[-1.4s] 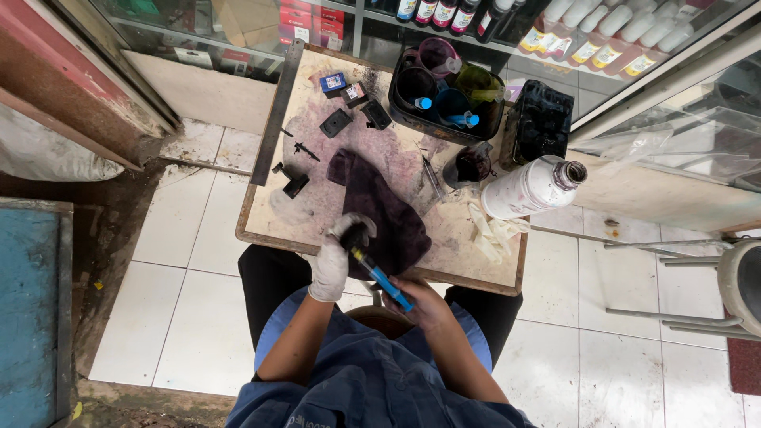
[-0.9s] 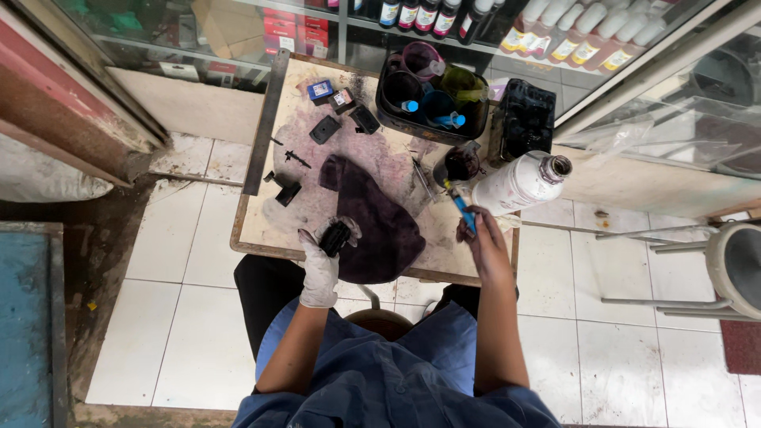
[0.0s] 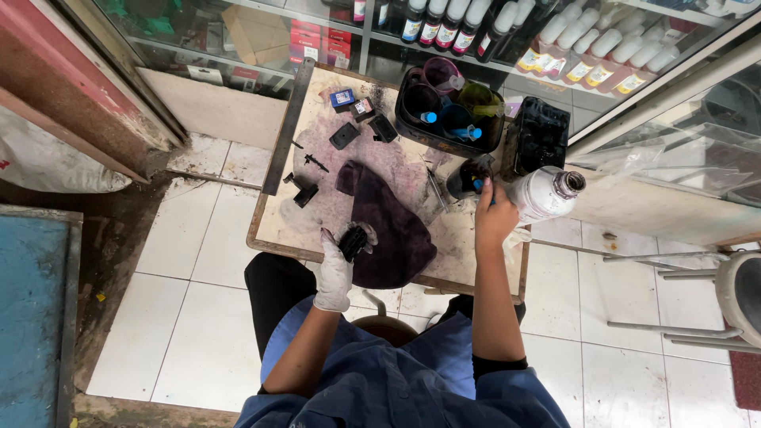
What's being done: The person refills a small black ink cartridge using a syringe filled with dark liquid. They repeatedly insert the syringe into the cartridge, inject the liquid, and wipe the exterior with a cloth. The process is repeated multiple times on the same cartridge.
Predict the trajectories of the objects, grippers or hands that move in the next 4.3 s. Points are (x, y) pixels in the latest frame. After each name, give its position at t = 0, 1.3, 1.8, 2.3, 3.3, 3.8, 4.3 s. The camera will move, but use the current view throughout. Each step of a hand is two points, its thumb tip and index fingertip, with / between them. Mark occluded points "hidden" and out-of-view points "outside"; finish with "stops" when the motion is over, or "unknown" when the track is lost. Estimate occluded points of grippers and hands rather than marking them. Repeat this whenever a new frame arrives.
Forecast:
small black ink cartridge: (352, 243) (355, 243) (353, 244) (354, 240) (374, 250) stops
blue syringe with yellow tip: (478, 184) (399, 223) (395, 232) (382, 267) (385, 276) stops
left hand: (343, 245)/(316, 233) (337, 218)/(350, 228) (331, 218)/(359, 222) (339, 225)/(357, 214) (362, 244)/(369, 232) (376, 243)/(375, 228) (378, 245)/(383, 229)
right hand: (488, 182)/(490, 186) (411, 205)/(396, 220) (390, 238)/(397, 228) (384, 275)/(381, 257) (380, 278)/(382, 268) (386, 276)/(383, 272) (383, 278)/(383, 276)

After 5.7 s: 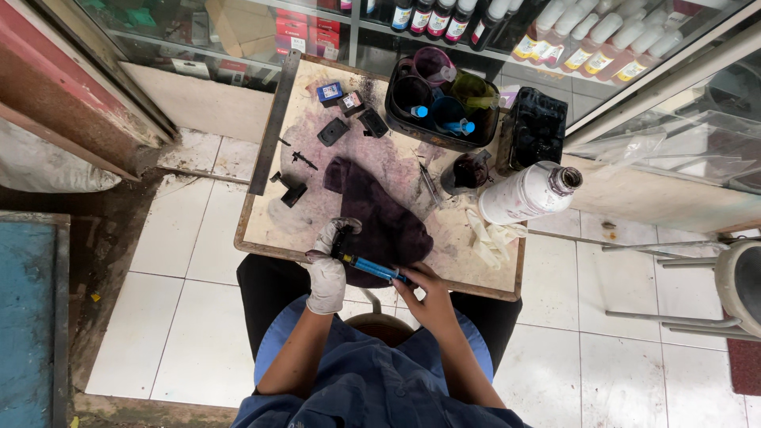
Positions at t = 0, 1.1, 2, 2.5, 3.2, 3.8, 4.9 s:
small black ink cartridge: (344, 239) (348, 241) (366, 247) (357, 244) (352, 242) (356, 225) (355, 225)
left hand: (351, 238)/(360, 227) (353, 237)/(357, 222) (340, 236)/(372, 219) (332, 235)/(358, 216) (331, 231)/(350, 213) (336, 226)/(350, 205) (361, 230)/(349, 201)
right hand: (395, 281)/(393, 265) (392, 285)/(390, 276) (388, 288)/(386, 275) (382, 289)/(382, 278) (377, 292)/(378, 285) (379, 286)/(377, 279) (389, 286)/(393, 297)

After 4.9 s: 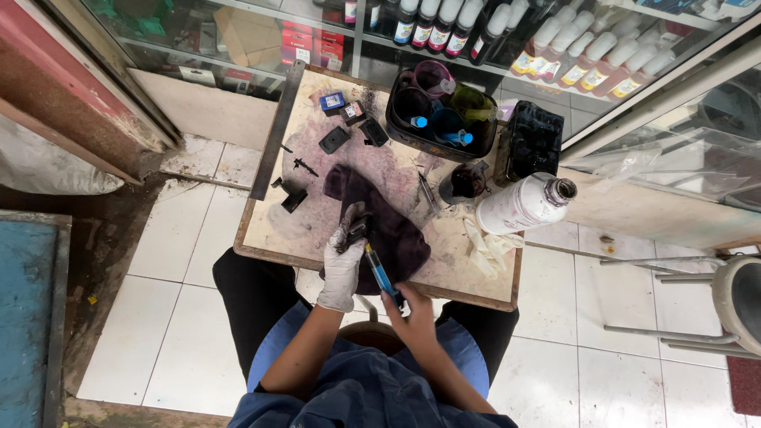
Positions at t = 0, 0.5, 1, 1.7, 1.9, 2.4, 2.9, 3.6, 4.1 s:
small black ink cartridge: (356, 231) (355, 228) (355, 229) (340, 218) (334, 221) (355, 236) (370, 241) (377, 243) (381, 248)
blue syringe with yellow tip: (382, 276) (465, 231) (481, 191) (468, 203) (447, 228) (398, 271) (397, 267) (400, 267) (405, 270)
left hand: (361, 236)/(350, 207) (369, 235)/(350, 205) (368, 236)/(355, 209) (325, 216)/(338, 207) (318, 223)/(343, 213) (342, 236)/(360, 224) (358, 244)/(367, 227) (366, 251)/(370, 230) (378, 253)/(379, 232)
right hand: (387, 293)/(391, 303) (465, 237)/(469, 225) (500, 200)/(492, 192) (460, 222)/(475, 205) (432, 248)/(447, 228) (391, 277)/(390, 261) (389, 267)/(393, 259) (393, 267)/(397, 259) (397, 265)/(398, 257)

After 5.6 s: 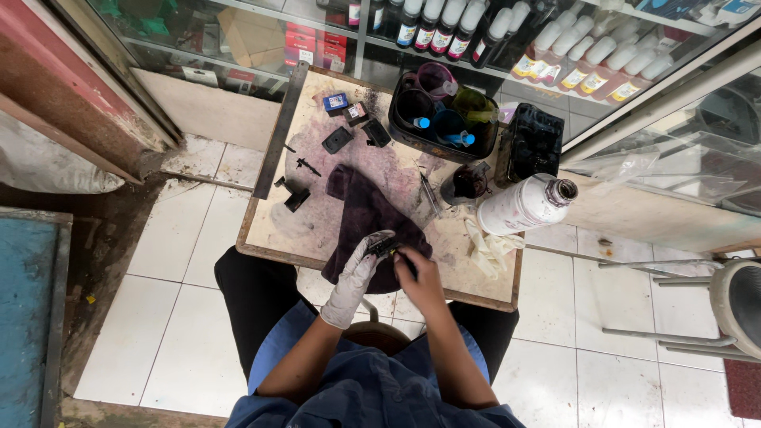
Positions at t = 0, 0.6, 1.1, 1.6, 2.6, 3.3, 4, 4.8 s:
small black ink cartridge: (383, 247) (383, 248) (383, 250) (363, 235) (349, 248) (344, 247) (345, 248) (358, 249)
blue syringe with yellow tip: (408, 265) (405, 276) (405, 275) (393, 260) (390, 267) (388, 266) (390, 266) (395, 268)
left hand: (377, 249)/(378, 228) (384, 254)/(385, 230) (374, 248)/(384, 232) (353, 244)/(365, 219) (327, 237)/(362, 231) (319, 238)/(359, 232) (322, 235)/(357, 230) (352, 240)/(372, 237)
right hand: (396, 255)/(393, 253) (397, 253)/(394, 261) (400, 254)/(393, 266) (401, 278)/(403, 260) (402, 282)/(402, 264) (403, 280)/(403, 268) (402, 281)/(404, 269) (390, 282)/(400, 248)

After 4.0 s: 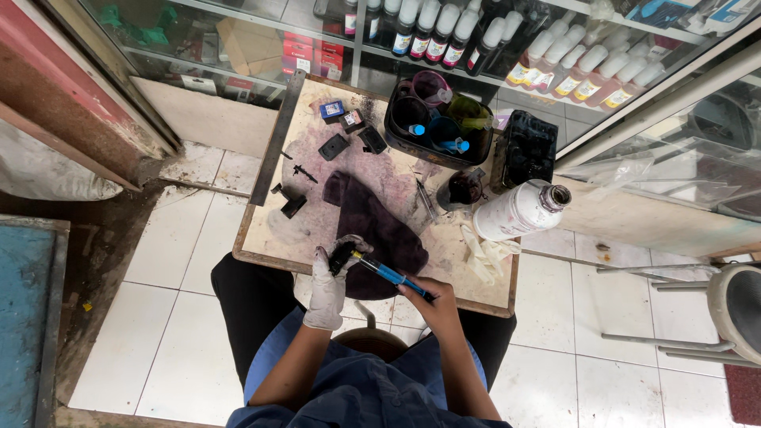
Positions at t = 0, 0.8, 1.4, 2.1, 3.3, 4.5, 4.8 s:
small black ink cartridge: (342, 256) (355, 257) (356, 261) (363, 243) (355, 243) (371, 252) (372, 254)
blue syringe with yellow tip: (388, 273) (392, 276) (401, 310) (471, 242) (466, 214) (398, 266) (400, 268)
left hand: (320, 243)/(354, 238) (350, 248)/(369, 245) (346, 245)/(377, 247) (381, 254)/(367, 214) (369, 258)/(354, 223) (369, 264)/(365, 239) (376, 266)/(373, 242)
right hand: (400, 289)/(401, 277) (387, 290)/(397, 256) (394, 288)/(388, 300) (494, 266)/(468, 210) (471, 223)/(469, 221) (400, 274)/(399, 257) (400, 274)/(399, 259)

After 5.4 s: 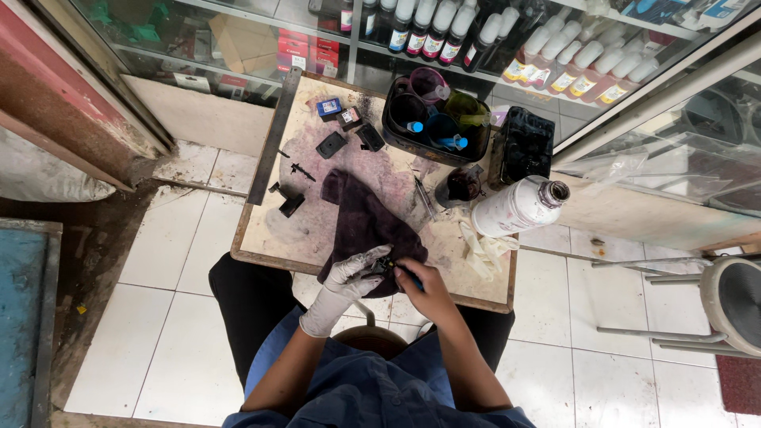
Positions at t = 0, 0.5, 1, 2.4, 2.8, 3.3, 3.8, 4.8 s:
small black ink cartridge: (379, 266) (379, 266) (376, 264) (369, 262) (366, 251) (358, 243) (359, 245) (371, 249)
blue syringe with yellow tip: (409, 277) (408, 274) (407, 271) (393, 272) (406, 260) (417, 242) (427, 255) (408, 265)
left hand: (386, 283)/(382, 257) (390, 281)/(388, 254) (388, 276)/(385, 252) (374, 278)/(372, 253) (360, 259)/(358, 233) (355, 244)/(351, 224) (356, 242)/(352, 227) (370, 257)/(366, 231)
right hand: (396, 271)/(392, 266) (396, 269)/(394, 264) (392, 266)/(388, 270) (383, 269)/(379, 265) (397, 260)/(396, 249) (407, 245)/(417, 237) (404, 267)/(411, 247) (392, 262)/(394, 254)

